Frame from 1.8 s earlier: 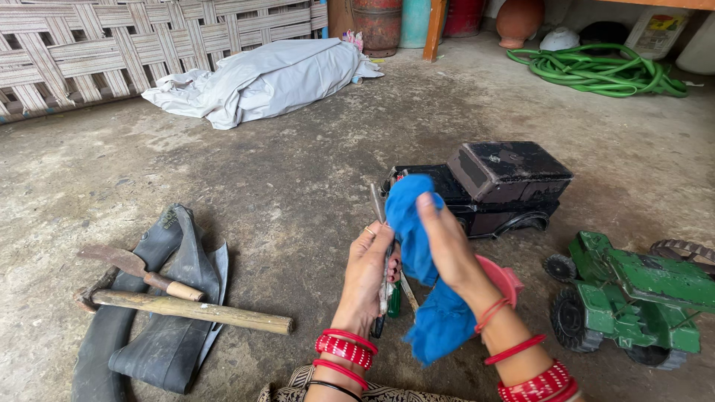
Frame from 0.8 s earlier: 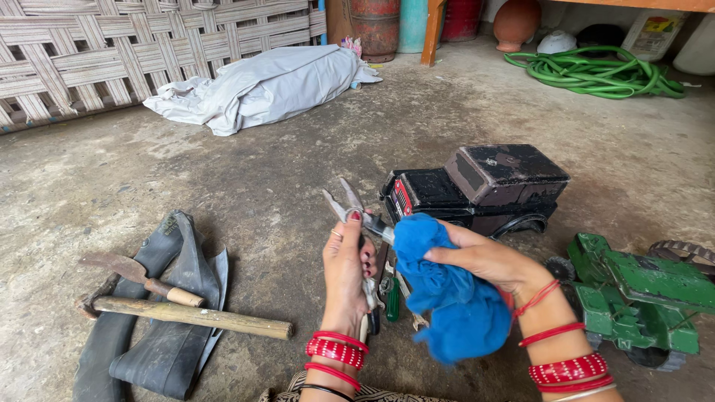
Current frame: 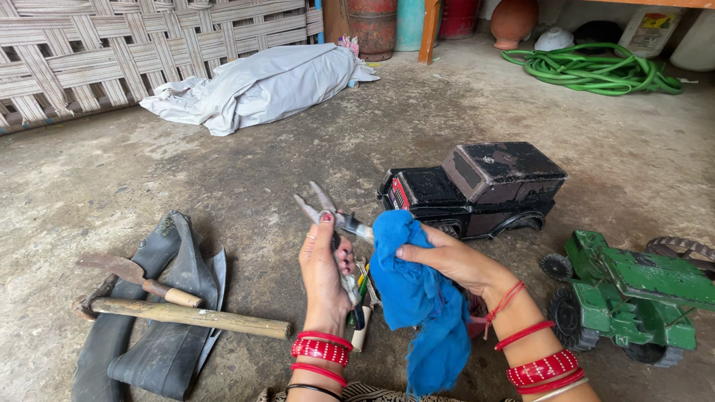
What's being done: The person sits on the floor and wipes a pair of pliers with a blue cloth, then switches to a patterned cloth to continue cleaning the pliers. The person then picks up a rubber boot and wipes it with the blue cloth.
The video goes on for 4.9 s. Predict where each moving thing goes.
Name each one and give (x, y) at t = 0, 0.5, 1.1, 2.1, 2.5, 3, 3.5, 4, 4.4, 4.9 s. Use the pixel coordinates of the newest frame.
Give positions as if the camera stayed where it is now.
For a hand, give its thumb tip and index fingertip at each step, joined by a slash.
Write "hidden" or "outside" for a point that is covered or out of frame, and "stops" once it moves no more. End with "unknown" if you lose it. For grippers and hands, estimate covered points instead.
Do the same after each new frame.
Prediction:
metal pliers: (332, 221) (313, 227) (313, 224) (409, 254) (351, 251) (366, 287) (374, 285) (366, 297) stops
blue cloth: (419, 290) (383, 252) (439, 246) (438, 227) (463, 223) (450, 227) (444, 232) (449, 222) (386, 244) (417, 237)
left hand: (326, 218)/(339, 218) (298, 224)/(312, 218) (307, 221)/(321, 216) (428, 257)/(422, 247) (347, 243)/(354, 251) (364, 267)/(356, 280) (380, 274)/(370, 275) (379, 231)/(402, 245) (378, 223)/(380, 213) (421, 246)/(409, 222)
right hand: (400, 251)/(386, 234) (407, 269)/(370, 235) (430, 210)/(433, 190) (445, 196)/(442, 183) (490, 181)/(485, 178) (488, 187)/(466, 181) (475, 194)/(456, 191) (487, 194)/(474, 187) (380, 264)/(376, 233) (427, 221)/(415, 215)

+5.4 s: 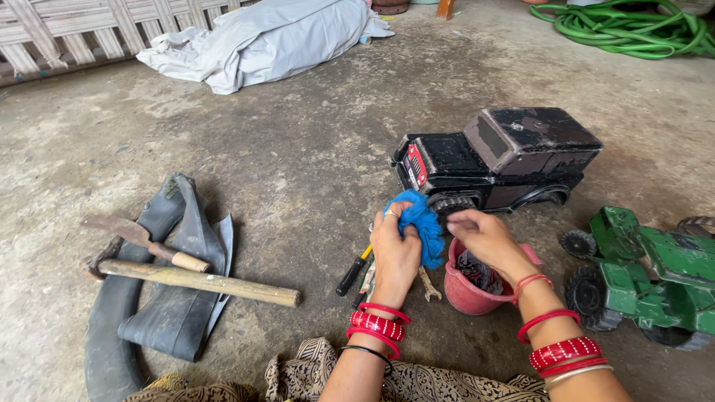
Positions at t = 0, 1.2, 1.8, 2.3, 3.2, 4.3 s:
blue cloth: (418, 223) (330, 256) stops
adze with long wooden handle: (192, 279) (170, 270) (125, 264) (117, 268) (103, 260) (92, 254)
rusty curved knife: (149, 242) (149, 242) (143, 239) (160, 243) (102, 242) (79, 233)
left hand: (406, 227)/(407, 203) (216, 269)/(177, 283) (137, 254)/(142, 256) (134, 264)/(134, 265) (117, 257)/(125, 255) (131, 261)/(144, 264)
right hand: (450, 229)/(451, 218) (256, 297)/(273, 285) (172, 262)/(181, 279) (198, 275)/(209, 257) (120, 283)/(136, 294) (136, 236)/(149, 262)

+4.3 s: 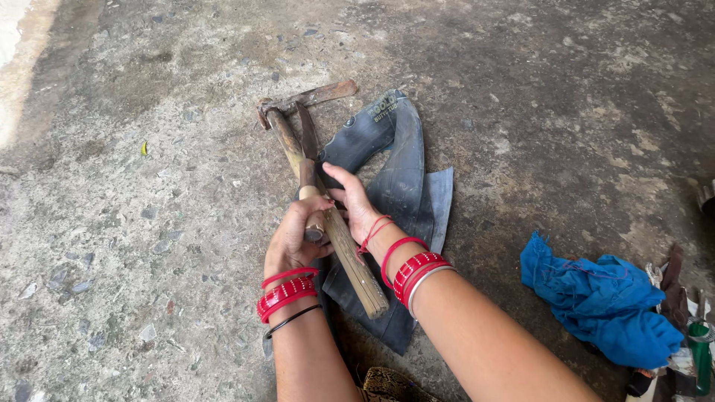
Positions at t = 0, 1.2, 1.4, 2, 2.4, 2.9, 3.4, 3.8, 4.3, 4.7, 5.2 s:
adze with long wooden handle: (315, 195) (309, 182) (315, 179) (283, 200) (325, 242) stops
rusty curved knife: (308, 162) (301, 148) (303, 146) (300, 163) (326, 166) (390, 247) stops
black rubber inner tube piece: (385, 195) (378, 204) (377, 201) (462, 208) (468, 205) (461, 194) (560, 222) (641, 159) outside hidden outside
left hand: (324, 201)/(328, 204) (293, 189)/(302, 193) (291, 187)/(300, 189) (312, 232)/(293, 217) (361, 212)/(318, 183) (404, 213)/(396, 200) (566, 214)/(575, 170) outside unknown
right hand: (331, 168)/(321, 195) (314, 254)/(291, 245) (320, 252)/(307, 245) (430, 198)/(428, 168) (425, 287)/(455, 206) (443, 234)/(467, 158) (496, 100)/outside (588, 51)/(547, 44) outside/(685, 44) (644, 94)/(706, 6) outside

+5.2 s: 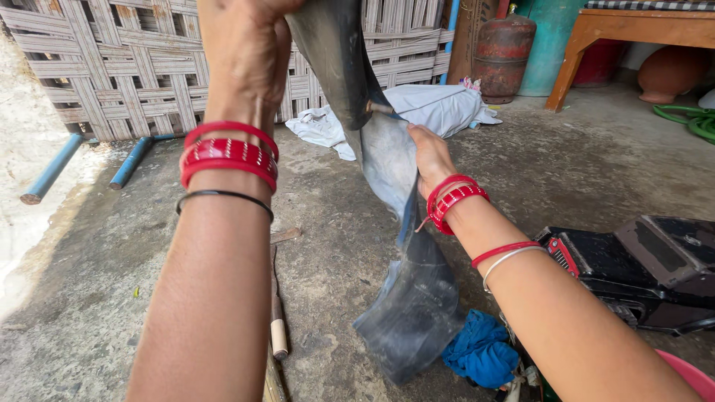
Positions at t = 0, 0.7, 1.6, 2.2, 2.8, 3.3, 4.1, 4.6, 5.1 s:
black rubber inner tube piece: (385, 156) (349, 166) (366, 224) (354, 244) (335, 244) (343, 241) (377, 233) (294, 242) (312, 222)
right hand: (413, 129)/(398, 131) (349, 207)/(366, 177) (397, 154)/(386, 147) (456, 188)/(458, 169) (372, 253)/(372, 233) (351, 274)/(379, 243) (414, 228)/(389, 226) (361, 283)/(362, 281) (370, 273)/(366, 276)

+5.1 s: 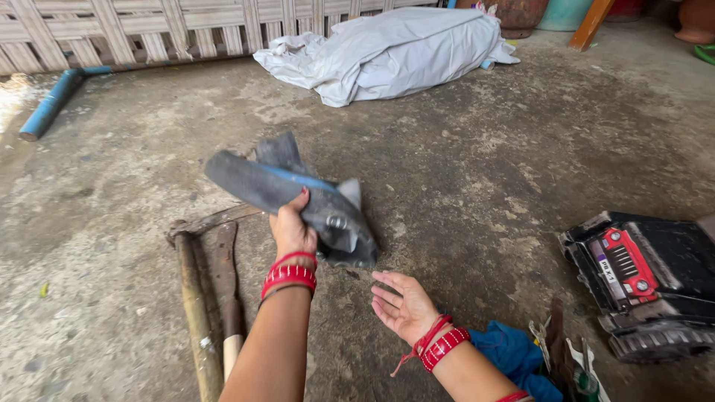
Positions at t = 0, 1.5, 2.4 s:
black rubber inner tube piece: (307, 201) (339, 212) (339, 212)
left hand: (302, 191)/(291, 179) (410, 228)/(403, 226) (473, 324)/(462, 275)
right hand: (388, 274)/(381, 274) (516, 156)/(440, 170) outside

